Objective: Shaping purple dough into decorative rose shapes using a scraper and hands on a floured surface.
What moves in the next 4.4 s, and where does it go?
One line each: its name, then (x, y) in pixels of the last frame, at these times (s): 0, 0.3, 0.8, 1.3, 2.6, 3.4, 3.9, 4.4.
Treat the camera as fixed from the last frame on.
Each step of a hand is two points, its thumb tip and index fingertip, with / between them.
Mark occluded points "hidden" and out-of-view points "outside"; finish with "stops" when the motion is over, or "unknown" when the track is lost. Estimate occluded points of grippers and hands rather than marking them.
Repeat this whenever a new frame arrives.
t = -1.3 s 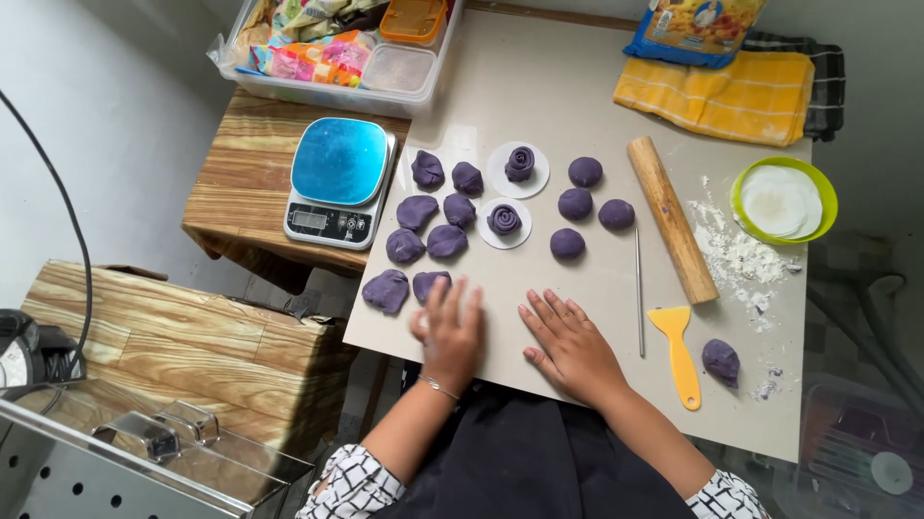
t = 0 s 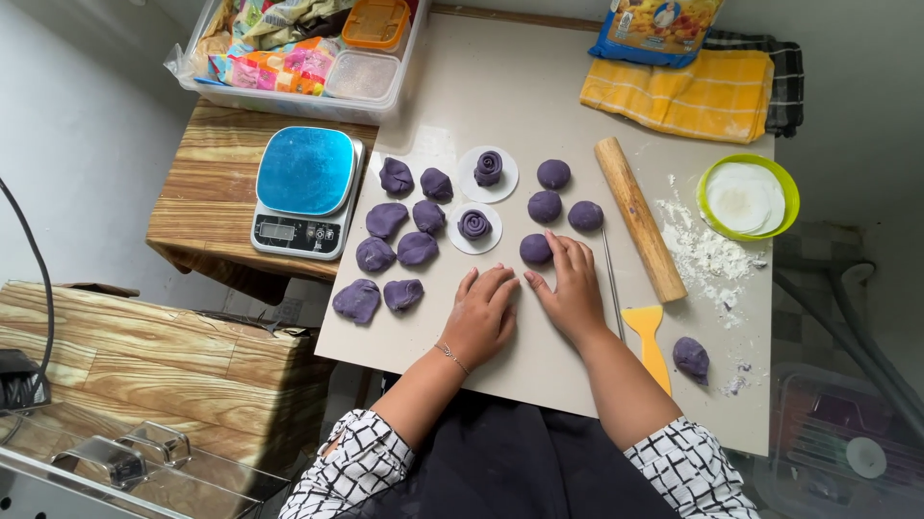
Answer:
round purple dough ball: (536, 249) (529, 263) (523, 308) hidden hidden hidden hidden hidden
left hand: (509, 308)/(517, 282) (505, 307)/(515, 285) (492, 296)/(501, 285) (510, 325)/(511, 285) (491, 321)/(496, 288) stops
right hand: (527, 272)/(547, 233) (520, 283)/(539, 250) (515, 324)/(511, 289) (537, 347)/(529, 324) (530, 326)/(524, 307) (523, 341)/(511, 323) (528, 341)/(513, 323) (536, 335)/(516, 319)

